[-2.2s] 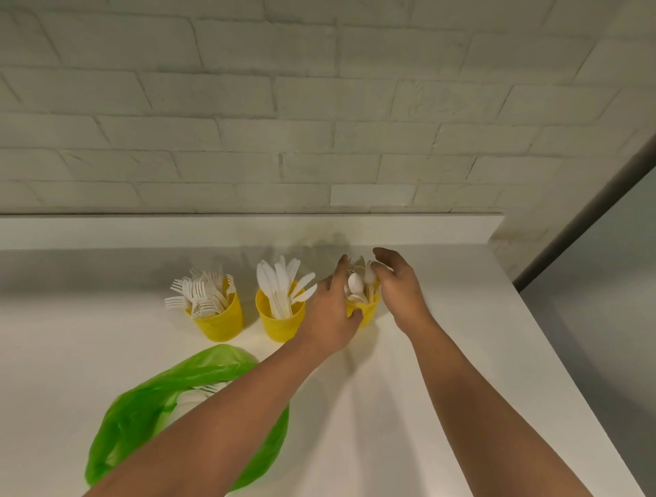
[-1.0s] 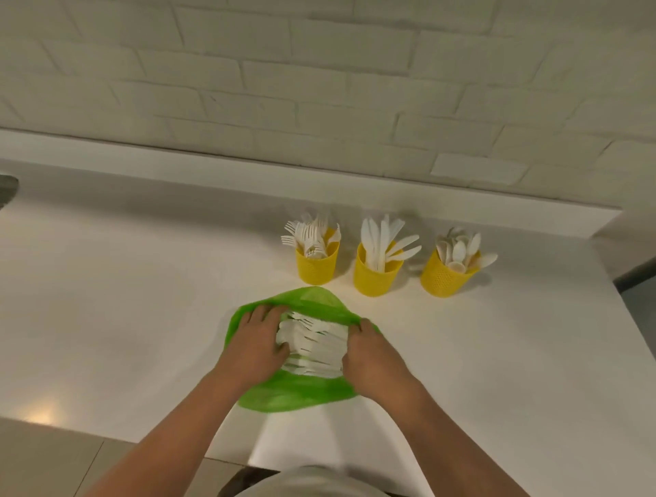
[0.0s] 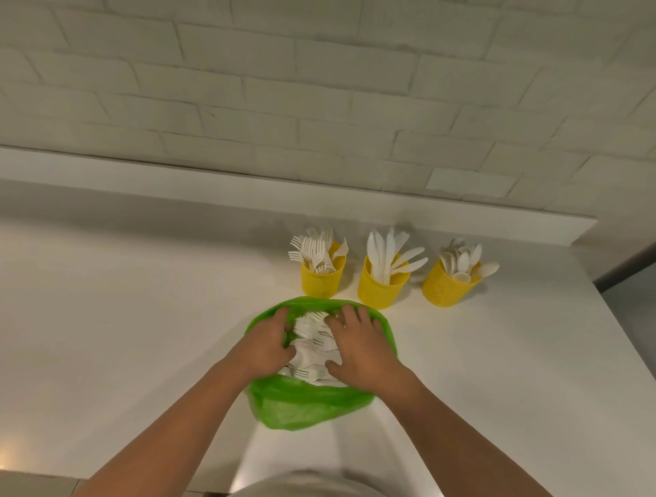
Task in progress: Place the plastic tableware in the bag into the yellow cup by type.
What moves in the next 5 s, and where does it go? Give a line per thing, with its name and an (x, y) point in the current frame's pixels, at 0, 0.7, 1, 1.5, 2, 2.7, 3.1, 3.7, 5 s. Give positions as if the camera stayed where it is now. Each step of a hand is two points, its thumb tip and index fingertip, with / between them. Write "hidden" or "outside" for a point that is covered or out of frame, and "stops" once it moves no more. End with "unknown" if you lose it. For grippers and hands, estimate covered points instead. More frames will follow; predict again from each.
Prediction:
green plastic bag: (316, 369) (314, 374) (314, 374) (315, 374) (312, 377) (318, 384) stops
bunch of white plastic cutlery: (314, 343) (307, 350) (311, 349) (312, 348) (321, 334) (348, 295) (334, 311) (373, 254) (331, 279)
left hand: (294, 347)/(293, 313) (284, 351)/(287, 330) (284, 350)/(289, 331) (283, 350)/(292, 328) (279, 349)/(290, 331) (301, 272)/(311, 271) (349, 258)/(357, 254) (314, 257)/(347, 268) (344, 262)/(360, 257)
right hand: (325, 363)/(331, 319) (325, 368)/(323, 331) (326, 369)/(326, 348) (322, 368)/(324, 344) (328, 352)/(324, 336) (332, 306)/(330, 300) (307, 322)/(311, 317) (345, 238)/(352, 241) (327, 279)/(317, 280)

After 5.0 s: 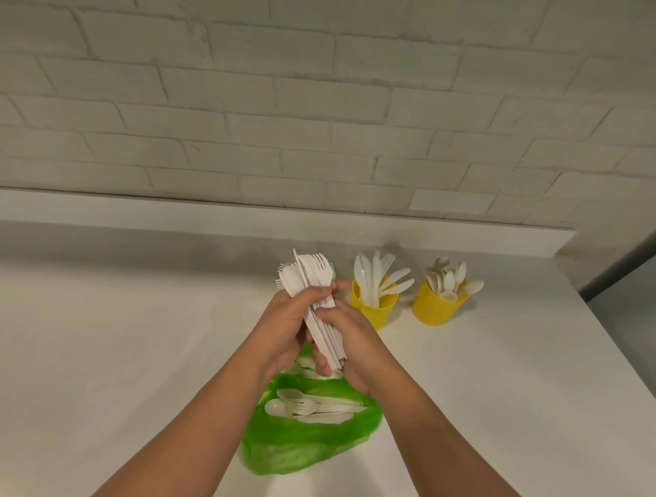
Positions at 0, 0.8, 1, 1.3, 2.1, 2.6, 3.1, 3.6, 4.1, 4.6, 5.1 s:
bunch of white plastic cutlery: (318, 307) (320, 291) (316, 291) (313, 295) (307, 296) (302, 295) (304, 298) (310, 288) (303, 264) (278, 270) (293, 280)
bunch of white plastic forks: hidden (346, 275) (339, 274) (336, 274) (337, 276) (334, 281) (352, 283) (355, 308) (344, 292) (368, 234) (343, 241)
left hand: (330, 289)/(345, 284) (329, 285)/(334, 276) (325, 284)/(333, 278) (323, 282)/(334, 279) (321, 291)/(328, 280) (320, 284)/(332, 285) (327, 287)/(336, 284) (347, 284)/(340, 282) (334, 273)/(327, 271) (300, 286)/(291, 273) (303, 291)/(294, 293)
right hand: (313, 308)/(304, 309) (339, 291)/(330, 282) (336, 291)/(327, 284) (333, 294)/(325, 283) (328, 297)/(324, 283) (333, 299)/(323, 286) (335, 291)/(336, 298) (326, 316)/(337, 329) (323, 304)/(328, 314) (345, 233)/(348, 251) (321, 236)/(329, 231)

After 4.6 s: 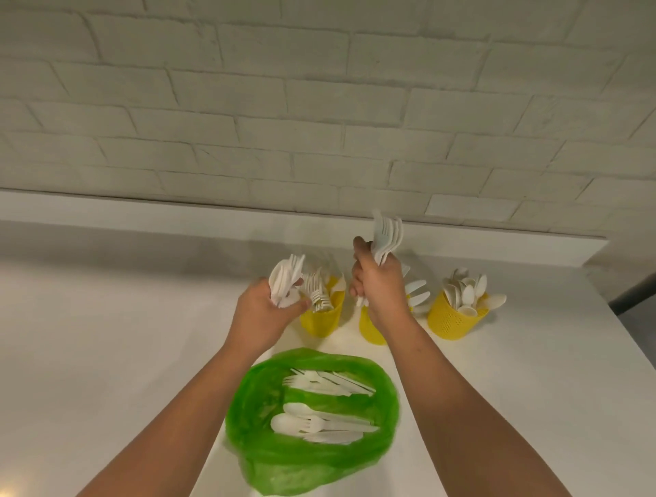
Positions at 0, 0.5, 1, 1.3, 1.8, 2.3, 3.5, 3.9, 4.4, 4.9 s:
bunch of white plastic cutlery: (286, 282) (302, 291) (296, 285) (297, 285) (293, 284) (271, 287) (286, 320) (299, 336) (289, 338) (299, 335)
bunch of white plastic forks: (381, 246) (354, 252) (354, 259) (351, 254) (331, 276) (308, 288) hidden hidden hidden hidden
white plastic knife: hidden hidden hidden hidden hidden hidden hidden (309, 335) (323, 328) (411, 272)
left hand: (309, 298)/(299, 285) (312, 303)/(302, 305) (307, 298)/(291, 302) (308, 300)/(293, 301) (304, 297)/(290, 299) (295, 295)/(285, 286) (308, 322)/(314, 310) (308, 345)/(314, 343) (309, 329)/(324, 331) (316, 320)/(323, 311)
right hand: (357, 243)/(360, 264) (331, 246)/(340, 241) (336, 247)/(341, 247) (333, 244)/(326, 262) (308, 275)/(329, 256) (323, 268)/(322, 256) (323, 301)/(316, 292) (318, 307)/(320, 313) (337, 309)/(343, 300) (419, 269)/(420, 260)

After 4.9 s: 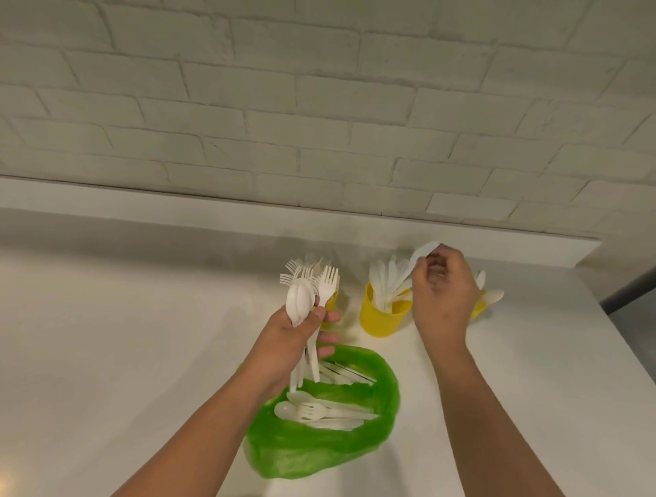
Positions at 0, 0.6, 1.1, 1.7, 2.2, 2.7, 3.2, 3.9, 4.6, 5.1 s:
bunch of white plastic cutlery: (305, 323) (304, 324) (267, 321) (291, 313) (315, 311) (331, 311) (375, 307) (564, 271) (491, 282) (478, 296)
white plastic fork: (324, 297) (348, 293) (340, 267) hidden hidden hidden hidden hidden hidden hidden
left hand: (322, 309)/(329, 300) (323, 311)/(335, 312) (283, 313)/(280, 318) (308, 313)/(309, 300) (324, 320)/(305, 299) (335, 328)/(321, 311) (368, 326)/(348, 333) (470, 302)/(464, 281) (471, 299)/(468, 297) (469, 292)/(468, 288)
right hand: (423, 261)/(424, 253) (356, 282)/(350, 288) (346, 258)/(340, 256) (329, 292)/(324, 271) (330, 291)/(319, 294) (336, 298)/(330, 294) (371, 288)/(371, 289) (583, 253)/(577, 259) (480, 273)/(487, 261) (481, 277)/(485, 249)

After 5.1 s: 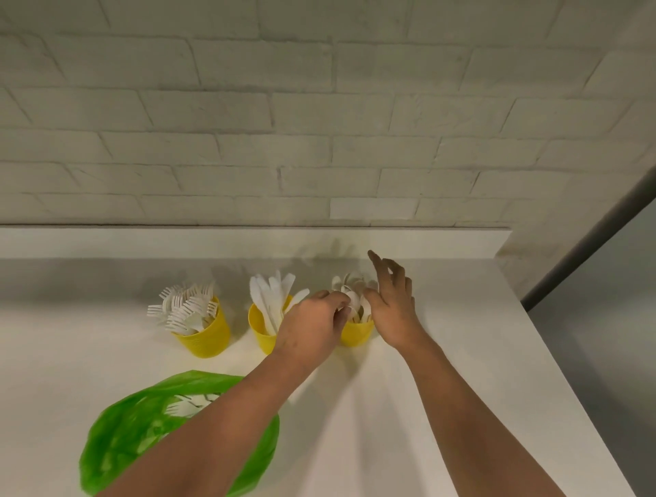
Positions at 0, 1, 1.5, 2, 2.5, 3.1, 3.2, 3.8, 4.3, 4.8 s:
green plastic bag: (169, 430) (169, 430) (190, 458) (188, 458) (188, 456) (180, 454) (179, 453) (179, 447) (176, 449) (173, 452)
bunch of white plastic cutlery: (190, 407) (190, 407) (190, 407) (184, 444) (182, 428) (155, 457) (163, 464) (169, 457) (170, 456) (166, 453)
left hand: (346, 305)/(349, 299) (177, 422)/(180, 416) (160, 413)/(162, 391) (164, 416)/(178, 390) (167, 428)/(168, 389) (147, 444)/(152, 437) (148, 452)/(156, 443) (146, 445)/(158, 439) (147, 446)/(159, 438) (124, 463)/(119, 451)
right hand: (364, 285)/(371, 254) (225, 404)/(210, 408) (206, 412)/(227, 393) (198, 431)/(218, 386) (201, 414)/(206, 406) (174, 470)/(178, 449) (191, 483)/(193, 450) (197, 478)/(194, 432) (197, 478)/(203, 431) (201, 473)/(204, 442)

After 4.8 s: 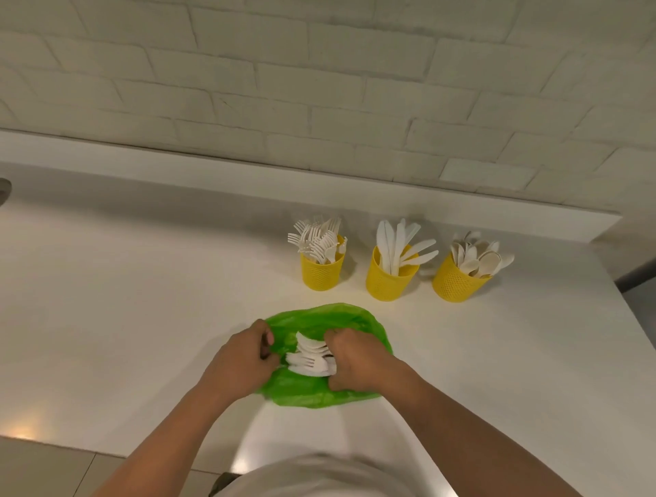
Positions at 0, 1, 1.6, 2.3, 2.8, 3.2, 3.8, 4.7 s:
bunch of white plastic cutlery: (313, 357) (351, 300) (377, 260) (363, 245) (338, 252) (338, 260) (334, 252) (333, 254)
left hand: (271, 360)/(270, 349) (309, 323)/(298, 316) (326, 208)/(344, 202) (339, 249)/(356, 261) (362, 241)/(370, 249) (360, 246)/(368, 262) (359, 260)/(363, 241) (350, 253)/(353, 248)
right hand: (333, 380)/(335, 356) (336, 309)/(335, 293) (350, 265)/(354, 260) (325, 253)/(337, 266) (333, 273)/(330, 274) (335, 259)/(330, 279) (357, 265)/(351, 251) (359, 276)/(359, 265)

